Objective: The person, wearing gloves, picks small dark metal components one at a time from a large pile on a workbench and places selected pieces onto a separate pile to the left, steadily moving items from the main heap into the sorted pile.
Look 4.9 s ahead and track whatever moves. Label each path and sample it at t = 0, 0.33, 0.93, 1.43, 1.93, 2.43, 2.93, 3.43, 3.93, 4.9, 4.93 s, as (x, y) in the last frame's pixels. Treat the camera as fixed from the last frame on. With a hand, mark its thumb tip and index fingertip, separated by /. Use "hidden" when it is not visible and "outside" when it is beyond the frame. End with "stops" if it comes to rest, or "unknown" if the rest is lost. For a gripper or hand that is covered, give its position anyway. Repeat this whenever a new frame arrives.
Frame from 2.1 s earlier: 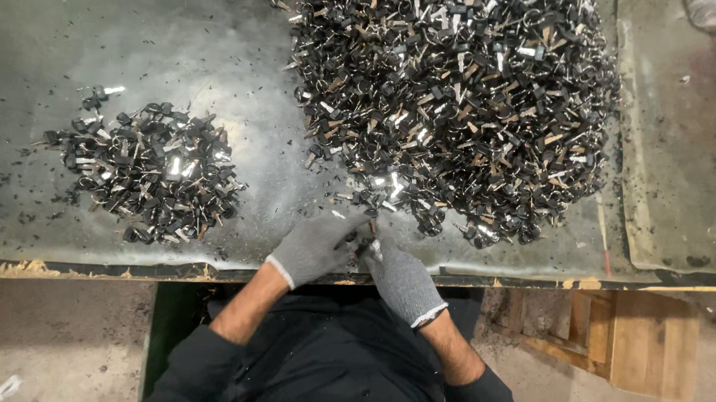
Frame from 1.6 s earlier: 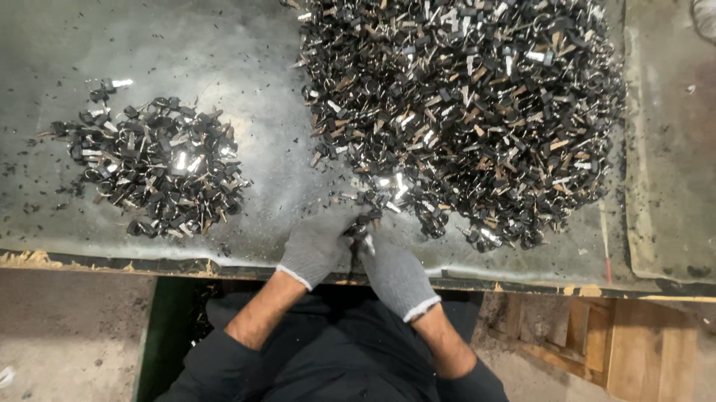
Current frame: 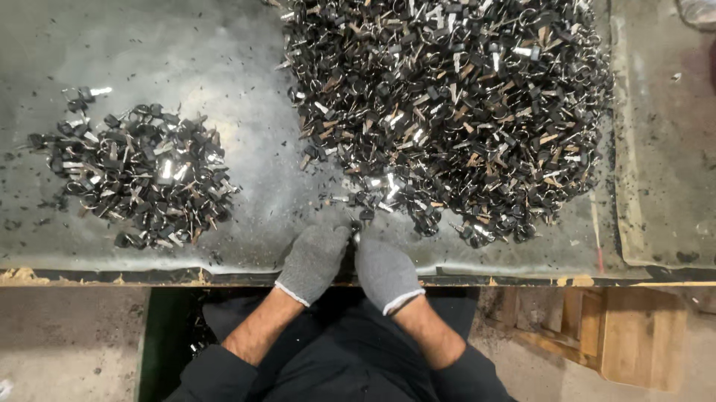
black-headed keys on a ring: (356, 229) (354, 228) (351, 225) (349, 231) (328, 214) (235, 192) stops
black-headed keys on a ring: (360, 201) (360, 201) (360, 201) (360, 201) (360, 201) (355, 222) (351, 225) (354, 227) (351, 225) (361, 229) (361, 228)
left hand: (341, 241)/(346, 231) (339, 244)/(349, 229) (336, 242)/(337, 237) (336, 247)/(349, 231) (316, 225)/(315, 207) (348, 233)/(346, 218) (338, 236)/(346, 220) (343, 242)/(350, 226) (341, 234)/(349, 214) (341, 246)/(347, 227) (341, 245)/(347, 229)
right hand: (363, 253)/(370, 235) (363, 258)/(370, 252) (357, 253)/(366, 244) (355, 260)/(359, 242) (357, 251)/(373, 236) (370, 244)/(376, 235) (357, 245)/(364, 234) (366, 247)/(373, 229) (361, 245)/(366, 231) (355, 252)/(367, 247) (354, 251)/(367, 245)

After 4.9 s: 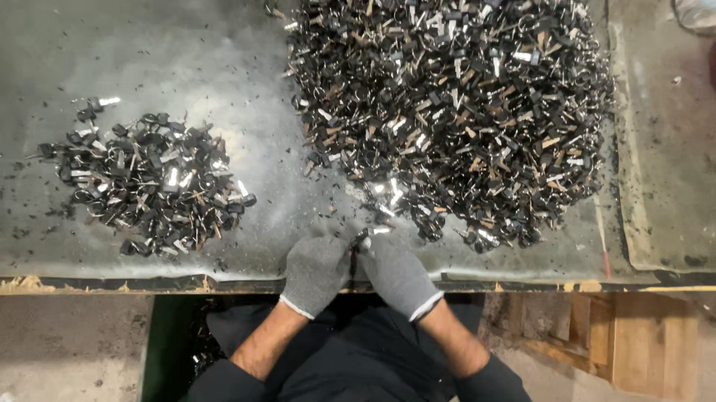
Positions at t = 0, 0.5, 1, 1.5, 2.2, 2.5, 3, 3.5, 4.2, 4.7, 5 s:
black-headed keys on a ring: (365, 236) (361, 243) (359, 232) (362, 229) (357, 222) (357, 221) (356, 227) (354, 232) (358, 229) (358, 235) (354, 236)
left hand: (345, 253)/(351, 237) (345, 246)/(360, 229) (347, 248)/(347, 231) (344, 247)/(351, 225) (355, 227)/(356, 215) (350, 231)/(357, 213) (346, 242)/(351, 228) (342, 250)/(350, 222) (347, 250)/(348, 234) (343, 255)/(354, 236) (340, 252)/(349, 230)
right hand: (358, 258)/(371, 253) (367, 280)/(374, 256) (366, 262)/(375, 247) (366, 253)/(369, 242) (366, 238)/(369, 232) (372, 228)/(387, 223) (367, 246)/(372, 234) (366, 252)/(377, 247) (370, 255)/(378, 248) (367, 266)/(372, 258) (359, 264)/(364, 257)

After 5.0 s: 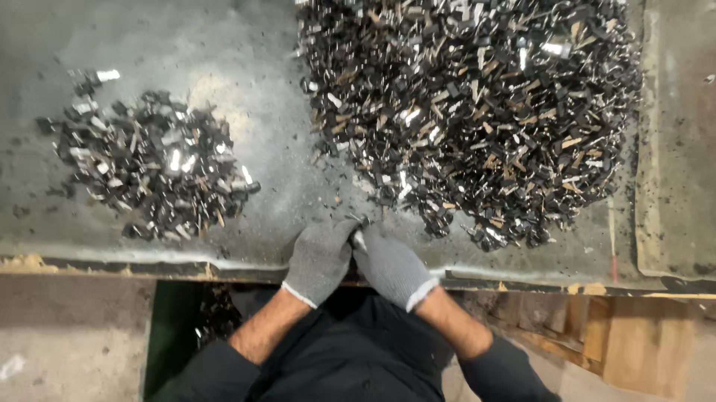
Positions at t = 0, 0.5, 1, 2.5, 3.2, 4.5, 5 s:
black-headed keys on a ring: (360, 224) (360, 223) (246, 190) stops
black-headed keys on a ring: hidden hidden (388, 201) (368, 208) (364, 217) (374, 221) (372, 209)
left hand: (344, 240)/(355, 218) (342, 238)/(353, 222) (387, 210)/(387, 201) (350, 227)/(358, 215) (354, 235)/(351, 223) (376, 216)/(389, 199) (356, 228)/(358, 218)
right hand: (363, 252)/(368, 245) (361, 248)/(371, 239) (381, 255)/(387, 233) (376, 242)/(379, 230) (375, 244)/(384, 215) (365, 260)/(374, 251) (376, 234)/(386, 226)

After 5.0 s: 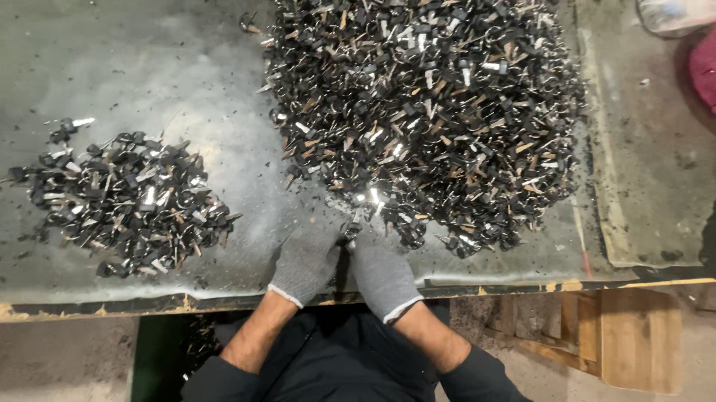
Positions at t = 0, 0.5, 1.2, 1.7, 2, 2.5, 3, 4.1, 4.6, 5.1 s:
black-headed keys on a ring: (350, 231) (351, 233) (349, 229) (353, 250) (354, 242) (342, 252) (203, 268) stops
black-headed keys on a ring: hidden hidden hidden hidden hidden (348, 197) (338, 232) (345, 230) stops
left hand: (336, 251)/(337, 241) (336, 254)/(342, 240) (334, 257)/(344, 233) (336, 263)/(338, 252) (340, 261)/(340, 256) (350, 201)/(346, 189) (318, 231)/(318, 217) (336, 247)/(337, 236) (332, 254)/(339, 239) (328, 247)/(334, 228)
right hand: (356, 255)/(365, 246) (360, 256)/(363, 217) (352, 262)/(364, 210) (364, 271)/(369, 266) (367, 264)/(374, 237) (350, 256)/(358, 210) (348, 265)/(360, 251) (358, 254)/(361, 238) (360, 260)/(360, 228) (356, 256)/(363, 253)

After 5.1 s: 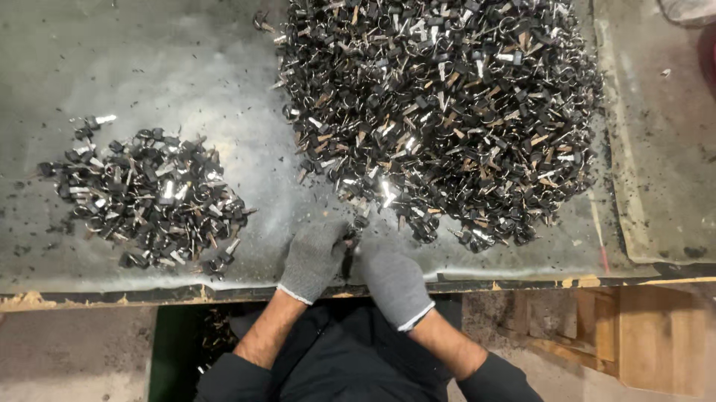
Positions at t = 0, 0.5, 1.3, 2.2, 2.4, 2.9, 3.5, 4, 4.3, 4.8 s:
black-headed keys on a ring: (357, 227) (358, 226) (360, 234) (358, 238) (356, 234) (359, 234) (238, 200) (226, 162) stops
left hand: (341, 242)/(346, 223) (342, 246)/(344, 231) (357, 231)/(360, 223) (348, 252)/(350, 240) (344, 245)/(354, 226) (345, 249)/(344, 236) (339, 211)/(332, 201) (344, 245)/(344, 225) (346, 246)/(343, 237) (347, 239)/(349, 227)
right hand: (368, 251)/(375, 248) (366, 250)/(368, 230) (355, 275)/(363, 259) (372, 255)/(381, 250) (367, 252)/(375, 244) (371, 252)/(378, 228) (359, 260)/(365, 233) (368, 260)/(372, 235) (357, 249)/(368, 231) (366, 235)/(370, 220)

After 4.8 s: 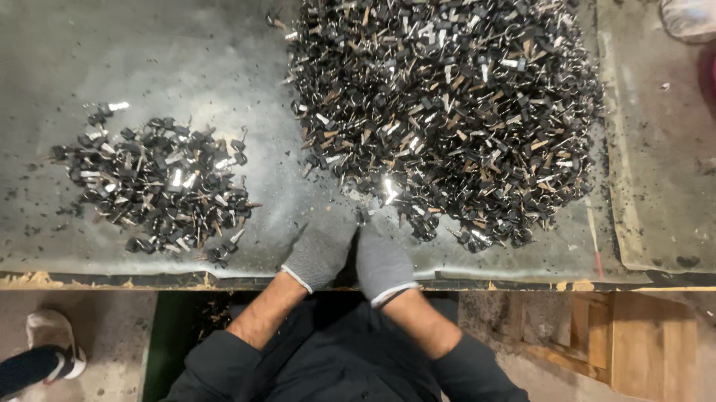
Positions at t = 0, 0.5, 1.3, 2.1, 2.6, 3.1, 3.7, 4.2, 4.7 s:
black-headed keys on a ring: (365, 214) (364, 219) (363, 221) (360, 225) (361, 222) (360, 231) stops
left hand: (349, 236)/(352, 225) (354, 234)/(352, 224) (349, 244)/(355, 222) (350, 245)/(352, 233) (350, 244)/(348, 240) (350, 254)/(347, 256) (354, 249)/(348, 249) (354, 252)/(351, 254) (356, 233)/(365, 223)
right hand: (369, 233)/(373, 218) (375, 242)/(379, 235) (365, 241)/(374, 223) (371, 253)/(376, 237) (370, 245)/(380, 238) (366, 266)/(371, 259) (384, 265)/(385, 240) (369, 249)/(376, 241) (368, 271)/(375, 248)

